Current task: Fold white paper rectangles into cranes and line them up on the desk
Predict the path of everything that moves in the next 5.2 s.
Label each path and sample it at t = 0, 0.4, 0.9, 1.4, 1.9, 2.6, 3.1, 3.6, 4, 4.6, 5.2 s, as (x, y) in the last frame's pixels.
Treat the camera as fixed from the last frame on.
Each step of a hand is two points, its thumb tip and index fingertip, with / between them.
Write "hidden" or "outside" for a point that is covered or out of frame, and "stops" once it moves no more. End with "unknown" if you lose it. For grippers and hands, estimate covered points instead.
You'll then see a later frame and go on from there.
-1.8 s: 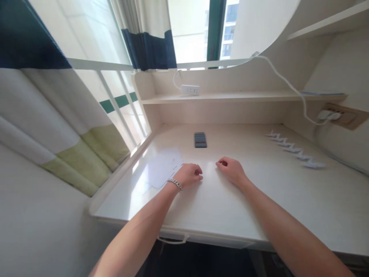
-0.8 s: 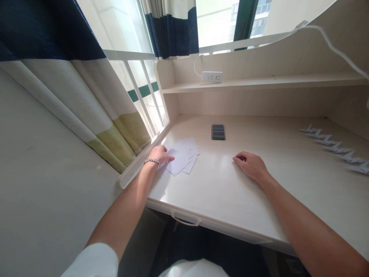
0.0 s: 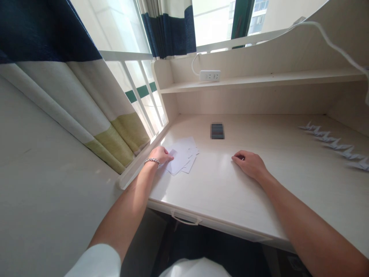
white paper sheet: (176, 160) (176, 158) (221, 161) (231, 156) (231, 164) (233, 164) (231, 161) stops
left hand: (173, 158)/(168, 156) (174, 152)/(171, 155) (216, 151)/(214, 157) (230, 172)/(228, 159) (226, 175)/(231, 175) (223, 167)/(225, 171) (223, 163)/(221, 166) (221, 163)/(219, 162) (218, 172)/(221, 173) (221, 163)/(220, 164) (220, 165)/(216, 163)
right hand: (235, 157)/(234, 159) (234, 157)/(234, 159) (229, 156)/(228, 157) (239, 156)/(237, 154) (244, 175)/(237, 172) (240, 169)/(238, 169) (240, 165)/(238, 168) (238, 165)/(238, 167) (241, 172)/(238, 173) (240, 163)/(240, 168) (240, 165)/(242, 165)

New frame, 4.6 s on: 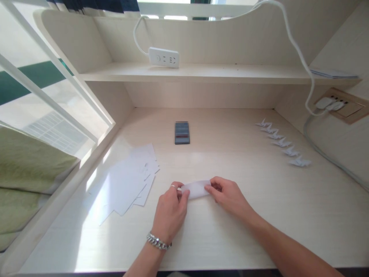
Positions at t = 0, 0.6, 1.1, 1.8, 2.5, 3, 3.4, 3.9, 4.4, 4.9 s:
left hand: (187, 190)/(186, 190) (186, 190)/(181, 185) (187, 188)/(181, 187) (187, 187)/(181, 189) (188, 188)/(181, 190) (188, 187)/(183, 192) (188, 187)/(182, 192) (188, 188)/(188, 190) (191, 188)/(189, 190) (187, 199)/(189, 192)
right hand: (208, 186)/(208, 191) (208, 186)/(210, 184) (208, 186)/(211, 189) (209, 187)/(212, 189) (208, 186)/(212, 189) (209, 186)/(212, 189) (208, 185)/(211, 189) (210, 185)/(211, 185) (213, 184)/(212, 180) (196, 218)/(195, 196)

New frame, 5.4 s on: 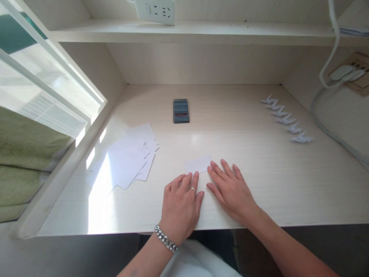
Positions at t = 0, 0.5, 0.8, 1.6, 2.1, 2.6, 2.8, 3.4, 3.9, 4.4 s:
white paper sheet: (198, 165) (202, 166) (200, 168) (208, 162) (197, 159) (197, 169) (194, 166) (194, 170) (198, 161) (191, 166)
left hand: (200, 191)/(199, 174) (196, 193)/(197, 175) (191, 192)/(189, 181) (196, 174)/(197, 177) (195, 154)/(195, 153) (195, 163)/(197, 162) (189, 160)/(190, 159) (191, 163)/(192, 164) (194, 165)/(196, 151) (193, 159)/(194, 156)
right hand: (210, 183)/(207, 168) (198, 192)/(196, 174) (194, 193)/(194, 175) (212, 171)/(209, 169) (201, 153)/(197, 156) (200, 162)/(197, 164) (208, 161)/(205, 163) (201, 161)/(200, 162) (203, 158)/(204, 160) (206, 154)/(203, 153)

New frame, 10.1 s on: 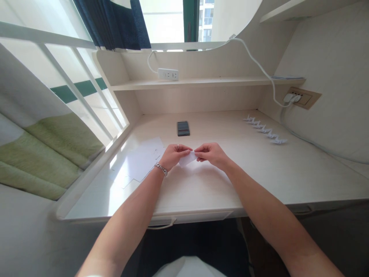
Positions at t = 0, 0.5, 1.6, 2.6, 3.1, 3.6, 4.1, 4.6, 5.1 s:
left hand: (191, 152)/(191, 152) (191, 150)/(191, 148) (194, 154)/(192, 153) (193, 155)/(191, 154) (193, 155)/(192, 154) (192, 153)/(190, 155) (194, 154)/(191, 151) (191, 148)/(187, 145) (190, 147)/(187, 144)

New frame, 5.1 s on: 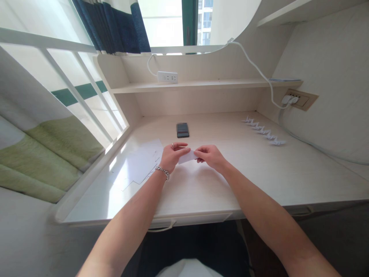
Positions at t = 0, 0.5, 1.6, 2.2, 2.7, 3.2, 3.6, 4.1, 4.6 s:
white paper sheet: (187, 156) (186, 156) (184, 157) (185, 157) (187, 160) (185, 156) (186, 155) (186, 156) (188, 166)
left hand: (189, 149)/(186, 146) (186, 147)/(185, 144) (187, 152)/(181, 148) (189, 152)/(183, 149) (192, 155)/(188, 152) (187, 151)/(183, 148) (188, 151)/(184, 147) (189, 151)/(187, 148) (192, 157)/(192, 159)
right hand: (194, 152)/(194, 156) (194, 154)/(194, 157) (194, 157)/(196, 159) (192, 156)/(194, 159) (194, 155)/(194, 158) (198, 155)/(197, 157) (202, 153)/(200, 154) (198, 153)/(197, 155) (197, 154)/(196, 158)

